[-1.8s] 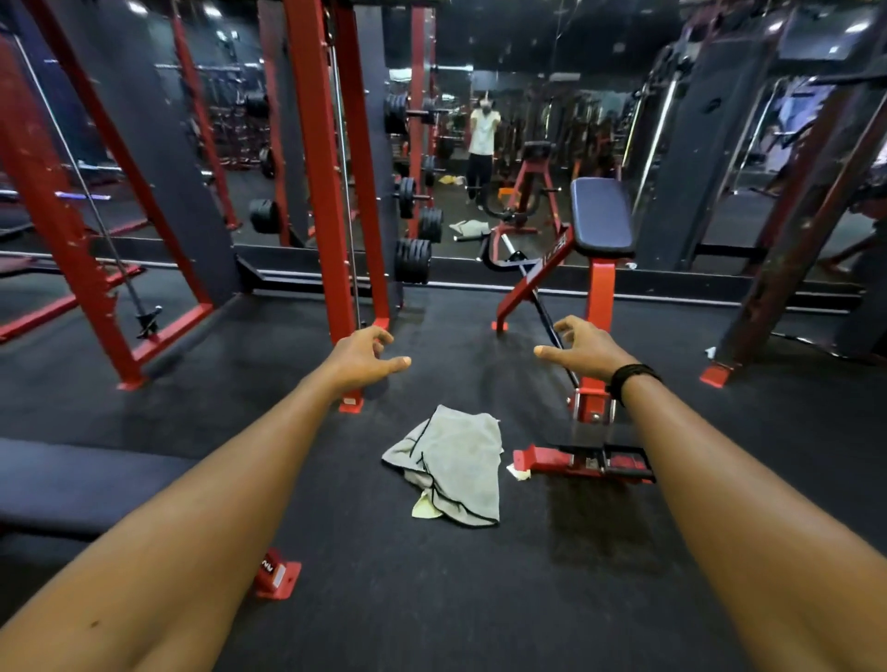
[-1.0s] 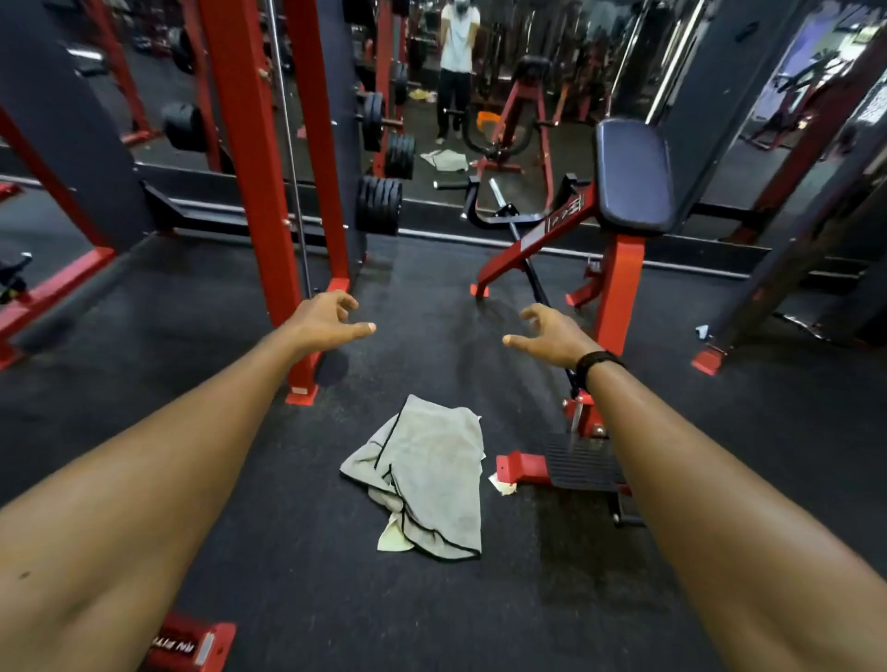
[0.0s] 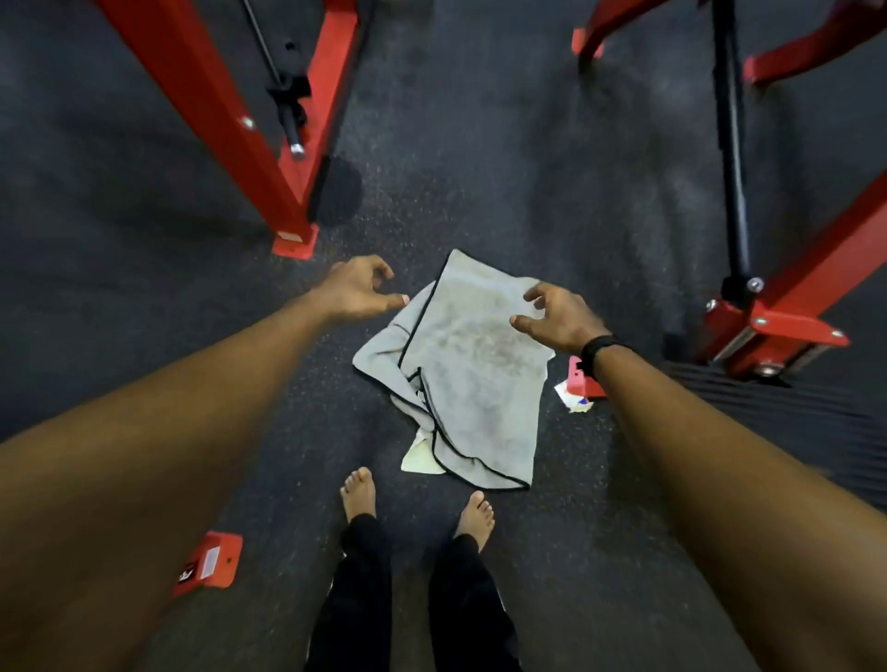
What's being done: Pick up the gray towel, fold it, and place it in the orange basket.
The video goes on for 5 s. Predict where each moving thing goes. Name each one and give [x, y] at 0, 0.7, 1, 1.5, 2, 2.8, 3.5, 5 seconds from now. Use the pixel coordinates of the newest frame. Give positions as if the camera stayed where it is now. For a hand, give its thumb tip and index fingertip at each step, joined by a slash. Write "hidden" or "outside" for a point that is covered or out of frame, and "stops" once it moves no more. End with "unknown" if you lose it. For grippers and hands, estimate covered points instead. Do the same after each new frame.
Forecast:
gray towel with black trim: [474, 367] [475, 355] [477, 353] [446, 351] [542, 177] hidden hidden hidden
left hand: [411, 301]/[391, 283] [389, 371]/[383, 363] [381, 373]/[375, 366] [405, 276]/[395, 258] outside unknown
right hand: [509, 319]/[525, 300] [419, 375]/[427, 370] [418, 367]/[418, 369] [487, 251]/[489, 255] unknown

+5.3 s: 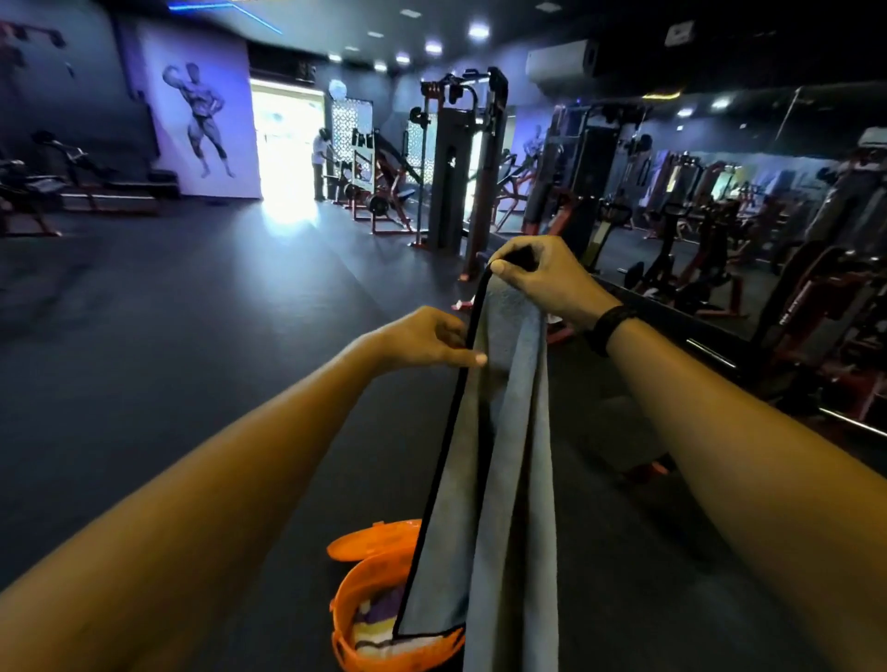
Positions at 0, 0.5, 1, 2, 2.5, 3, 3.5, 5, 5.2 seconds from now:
gray towel with black trim: [492, 485] [489, 421] [509, 393] [437, 438] [445, 415] [502, 415] [500, 406] [492, 439] [473, 396]
left hand: [480, 364]/[474, 359] [472, 287]/[458, 306] [458, 377]/[423, 376] [392, 275]/[382, 272] [263, 343]/[262, 342] [520, 335]/[477, 321] [364, 322]/[373, 320] [417, 334]/[400, 348] [408, 312]/[396, 334]
right hand: [494, 261]/[491, 266] [520, 271]/[525, 265] [519, 206]/[539, 224] [452, 278]/[466, 282] [500, 237]/[495, 234] [496, 232]/[488, 228] [537, 245]/[532, 242] [526, 330]/[487, 334] [531, 287]/[486, 288]

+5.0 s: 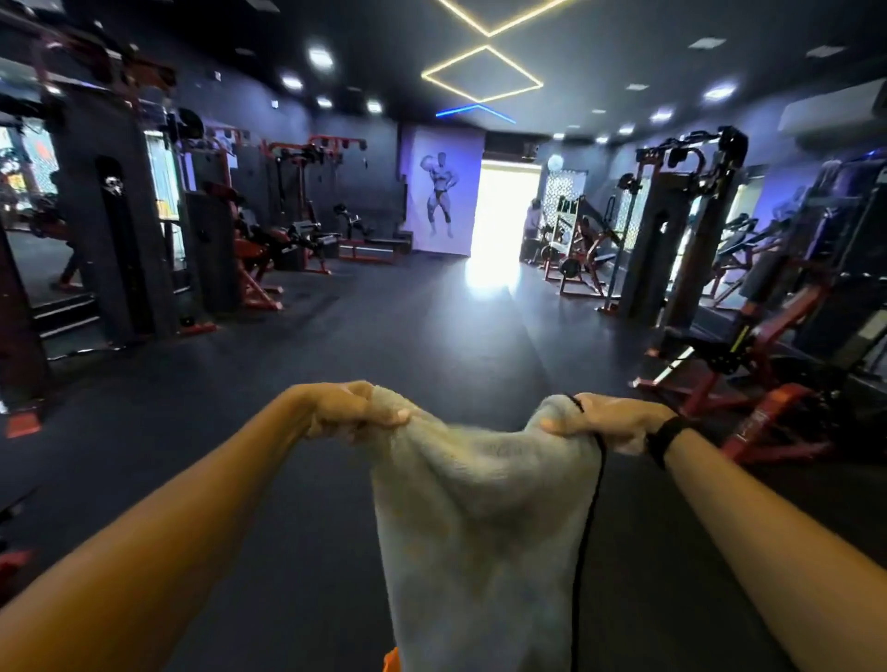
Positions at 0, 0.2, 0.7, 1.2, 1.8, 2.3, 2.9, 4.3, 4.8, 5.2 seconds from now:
gray towel with black trim: [482, 540] [474, 480] [456, 486] [441, 549] [440, 467] [445, 447] [441, 465] [477, 433] [464, 452] [463, 465]
left hand: [419, 392]/[416, 403] [415, 367]/[415, 388] [390, 404]/[392, 395] [403, 403]/[389, 413] [363, 312]/[369, 325] [356, 295]/[364, 288] [370, 306]/[362, 297] [402, 341]/[382, 354] [386, 382]/[374, 362] [385, 378]/[367, 376]
right hand: [553, 419]/[534, 414] [569, 367]/[539, 360] [543, 411]/[529, 404] [546, 429]/[537, 424] [530, 361]/[518, 355] [541, 332]/[544, 327] [549, 344]/[556, 336] [559, 365]/[548, 358] [548, 404]/[561, 391] [550, 393]/[575, 394]

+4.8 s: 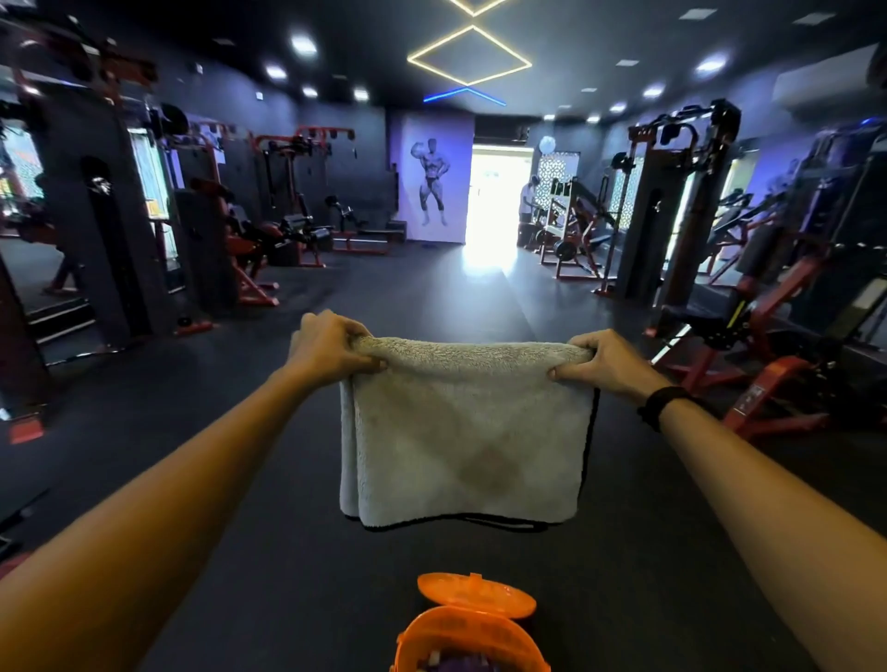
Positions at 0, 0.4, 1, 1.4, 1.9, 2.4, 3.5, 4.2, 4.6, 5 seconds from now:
gray towel with black trim: [466, 432] [465, 445] [473, 432] [492, 427] [453, 379] [485, 409] [507, 596] [476, 647] outside [477, 655]
left hand: [386, 367]/[373, 348] [385, 363]/[367, 362] [480, 312]/[463, 302] [498, 336]/[466, 319] [403, 294]/[378, 305] [367, 359]/[354, 381] [405, 544]/[396, 542] [463, 666]/[455, 637] outside/[457, 649] [467, 641]/[458, 620]
right hand: [547, 382]/[559, 369] [549, 371]/[573, 372] [477, 354]/[499, 322] [498, 356]/[502, 307] [531, 437]/[513, 413] [534, 374]/[522, 360] [526, 586]/[528, 579] outside/[495, 644] outside/[493, 661] [495, 656]/[497, 622]

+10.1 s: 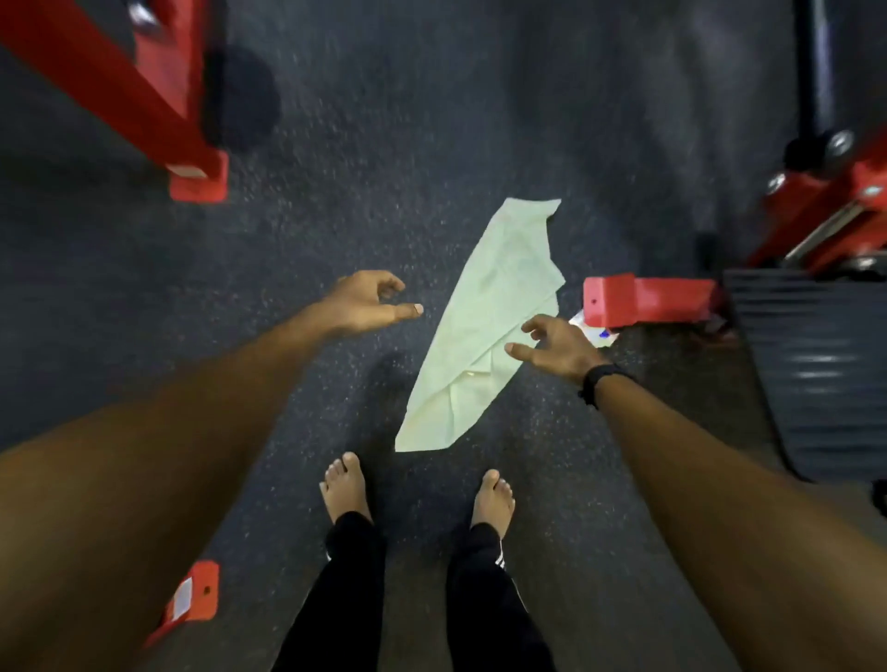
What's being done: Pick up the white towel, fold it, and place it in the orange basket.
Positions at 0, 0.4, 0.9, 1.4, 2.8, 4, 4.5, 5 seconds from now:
white towel: [485, 326] [486, 324] [481, 319] outside hidden hidden hidden hidden
left hand: [424, 308]/[403, 292] [413, 353]/[403, 345] [414, 332]/[401, 318] unknown
right hand: [502, 348]/[522, 334] [477, 367]/[492, 361] [493, 332]/[500, 330] outside unknown

